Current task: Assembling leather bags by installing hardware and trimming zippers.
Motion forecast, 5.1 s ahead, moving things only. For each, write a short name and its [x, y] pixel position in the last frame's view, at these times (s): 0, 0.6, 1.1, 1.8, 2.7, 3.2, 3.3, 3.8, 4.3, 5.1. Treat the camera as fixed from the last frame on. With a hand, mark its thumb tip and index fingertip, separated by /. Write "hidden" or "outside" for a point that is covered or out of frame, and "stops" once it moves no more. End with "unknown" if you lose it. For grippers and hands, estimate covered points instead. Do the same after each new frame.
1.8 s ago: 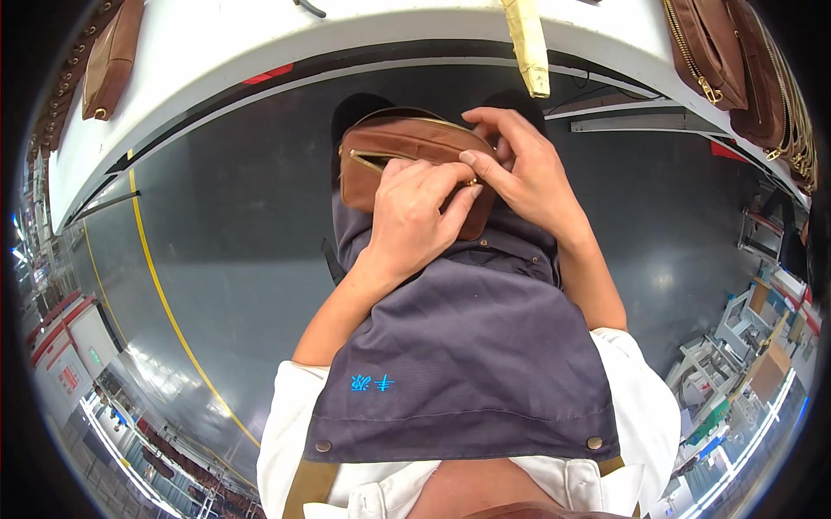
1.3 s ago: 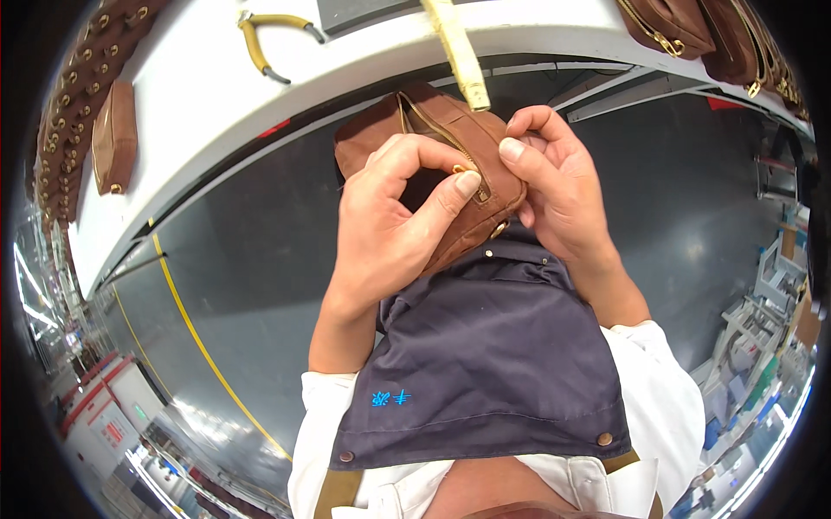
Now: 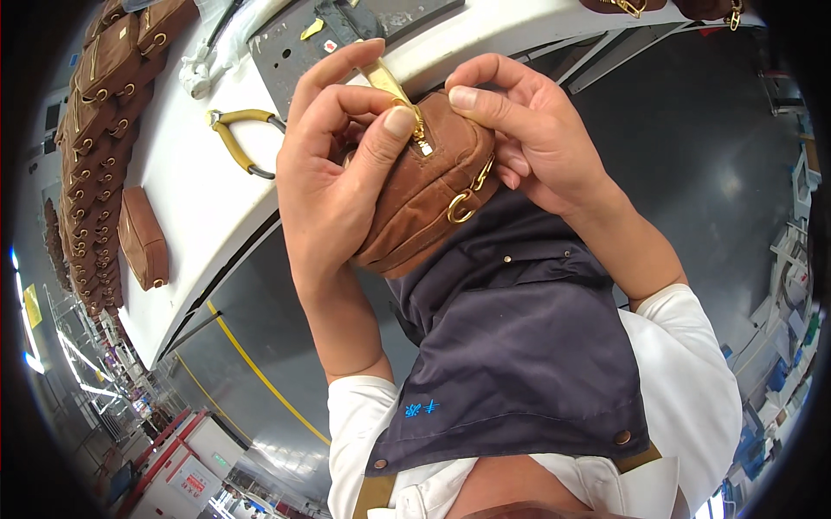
brown leather zipper pouch: [426, 182] [412, 157] [414, 154] [420, 163] [420, 156] [436, 145] [436, 144] [438, 143] [440, 146] [416, 149]
hammer with white-wrapped head: [208, 54] [208, 54] [208, 54] [208, 54] [208, 54] [208, 54] [208, 54] [228, 31] [251, 41] [439, 159]
left hand: [406, 112]/[391, 108] [478, 206]/[451, 141] [485, 165]/[449, 103] [474, 147]/[454, 121] [506, 153]/[464, 114] [514, 154]/[469, 120] [515, 156]/[472, 114] [515, 154]/[469, 114] [512, 152]/[465, 111] [499, 130]/[469, 121]
right hand: [456, 93]/[442, 92] [463, 100]/[455, 94] [473, 90]/[462, 85] [461, 72]/[471, 65] [406, 96]/[427, 90] outside outside outside outside [649, 111]/[625, 63]

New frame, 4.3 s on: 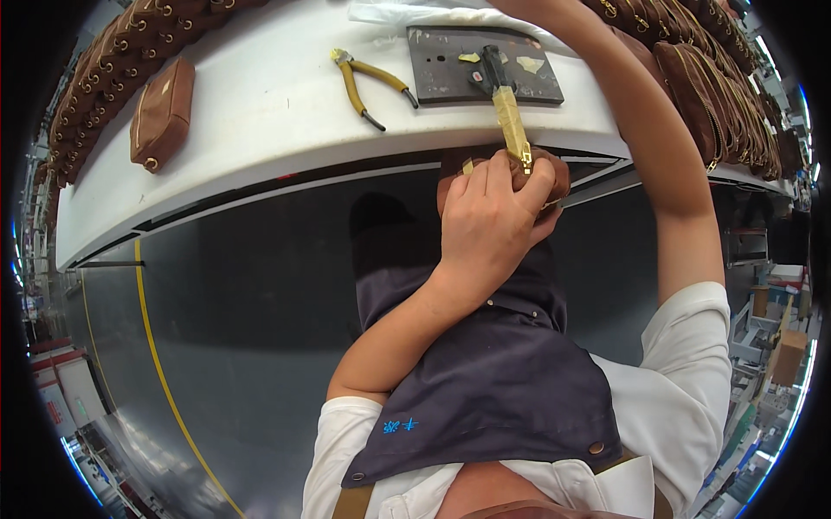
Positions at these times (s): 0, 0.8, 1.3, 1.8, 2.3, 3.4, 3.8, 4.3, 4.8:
brown leather zipper pouch: [503, 182] [484, 176] [485, 176] [487, 178] [487, 176] [483, 177] [492, 174] [491, 172] [506, 189]
hammer with white-wrapped head: [430, 32] [584, 158] [583, 166] [648, 141] [601, 148] [608, 161] [570, 67] [408, 35] [492, 44]
left hand: [544, 208]/[539, 164] [545, 189]/[539, 171] [536, 180]/[533, 181] [529, 179]/[538, 176] [529, 182]/[535, 181] [532, 184]/[537, 171] [529, 186]/[538, 176] [530, 190]/[539, 168] [550, 245]/[559, 161]
right hand: outside [643, 200]/[641, 169] [642, 199]/[639, 169] [668, 196]/[673, 165] [641, 191]/[642, 164] [647, 194]/[638, 170] [610, 120]/[611, 98] [476, 8]/outside [579, 180]/[547, 179]

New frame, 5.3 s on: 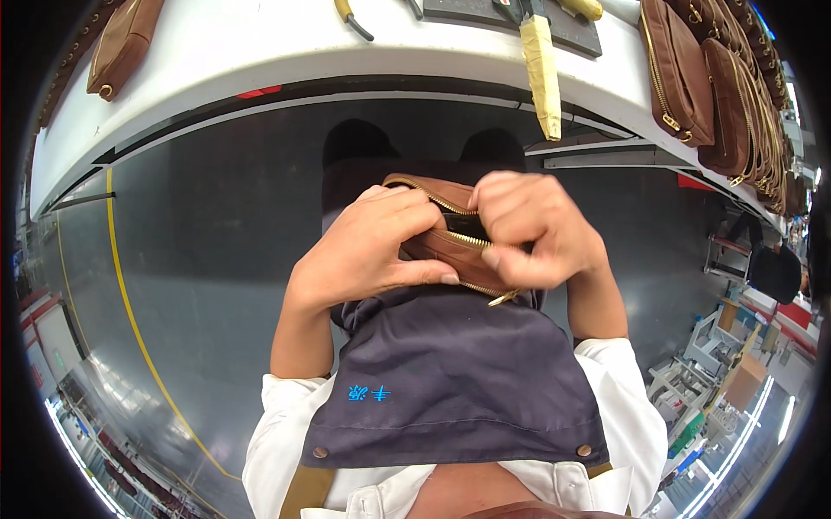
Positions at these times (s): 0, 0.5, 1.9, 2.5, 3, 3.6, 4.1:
brown leather zipper pouch: [452, 234] [395, 206] [400, 218] [406, 203] [390, 190] [400, 193] [397, 205]
left hand: [452, 280]/[431, 239] [359, 189]/[376, 177] [360, 199]/[380, 182] [359, 181]/[374, 180] [343, 168]/[355, 167] [344, 170]/[357, 167] [348, 177]/[359, 175]
right hand: [497, 246]/[528, 247] [417, 183]/[427, 133] [407, 200]/[436, 208] [379, 237]/[412, 241] [387, 203]/[412, 205] [388, 221]/[397, 215] [411, 187]/[417, 169]

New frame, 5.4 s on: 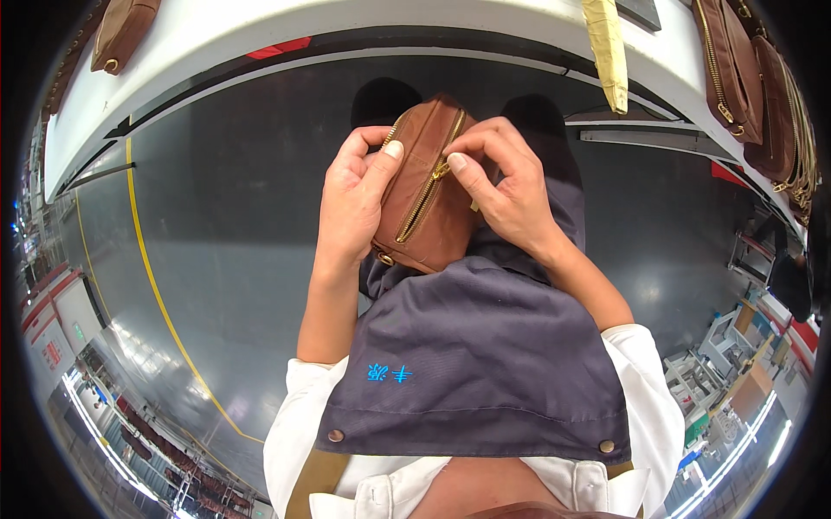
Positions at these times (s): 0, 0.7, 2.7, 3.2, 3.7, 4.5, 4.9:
brown leather zipper pouch: [428, 184] [434, 183] [430, 185] [432, 186] [426, 189] [386, 253] [396, 245]
yellow-handled pliers: outside outside outside outside outside [450, 129] [469, 202]
left hand: [394, 140]/[400, 133] [402, 140]/[403, 131] [401, 145]/[400, 134] [403, 145]/[402, 134] [397, 160]/[392, 134] [334, 233]/[346, 155] [363, 219]/[381, 158]
right hand: [451, 161]/[456, 153] [465, 146]/[461, 139] [434, 187]/[434, 155] [452, 158]/[454, 148] [546, 121]/[540, 100] outside [535, 222]/[506, 211]

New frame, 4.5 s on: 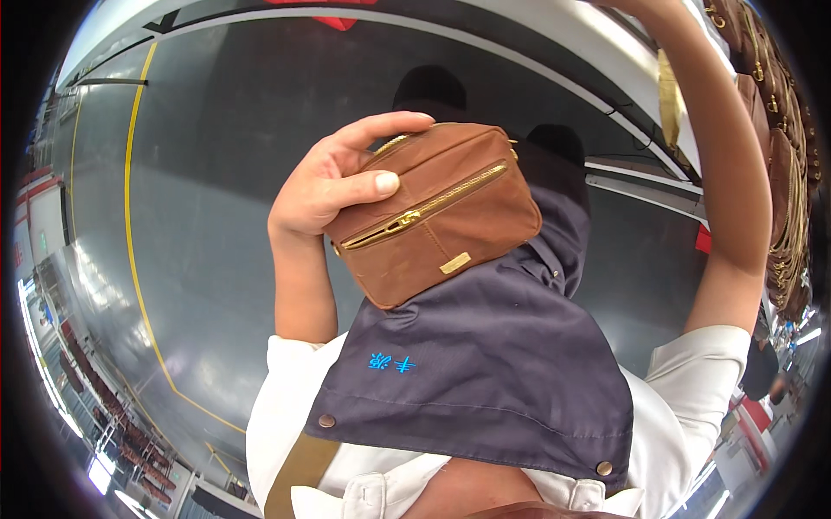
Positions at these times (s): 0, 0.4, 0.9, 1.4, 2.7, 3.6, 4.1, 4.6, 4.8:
brown leather zipper pouch: [435, 214] [441, 212] [446, 207] [451, 201] [355, 215] [290, 176] [360, 212] [373, 228] [377, 230]
yellow-handled pliers: [533, 123] [521, 189] [504, 202] [497, 191] [365, 194] [388, 176] [389, 183] [415, 197] [380, 198]
left hand: [393, 176]/[420, 110] [420, 175]/[446, 127] unknown
right hand: outside [580, 220]/[561, 203] [553, 207]/[552, 190] [547, 195]/[546, 180] [415, 191]/[422, 188] [436, 185]/[433, 172] [445, 185]/[446, 174] [478, 165]/[483, 158] [449, 189]/[451, 183]

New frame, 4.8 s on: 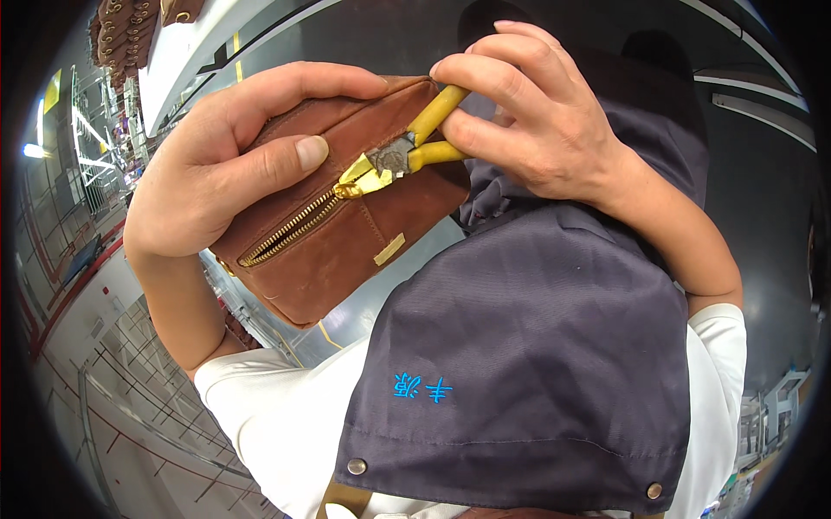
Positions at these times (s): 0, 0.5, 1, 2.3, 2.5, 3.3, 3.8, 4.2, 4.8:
brown leather zipper pouch: [339, 195] [340, 200] [339, 195] [364, 148] [365, 149] [431, 166] [432, 171] [432, 171] [396, 149]
yellow-handled pliers: [403, 152] [402, 154] [407, 154] [459, 90] [463, 66] [543, 119] [534, 125] [534, 125] [477, 70]
right hand: [476, 124]/[467, 119] [467, 128]/[465, 121] [464, 131]/[463, 127] [484, 116]/[462, 93] [492, 96]/[464, 72] [592, 106]/[587, 93] [582, 114]/[581, 95] [579, 116]/[585, 101] [550, 63]/[535, 49]

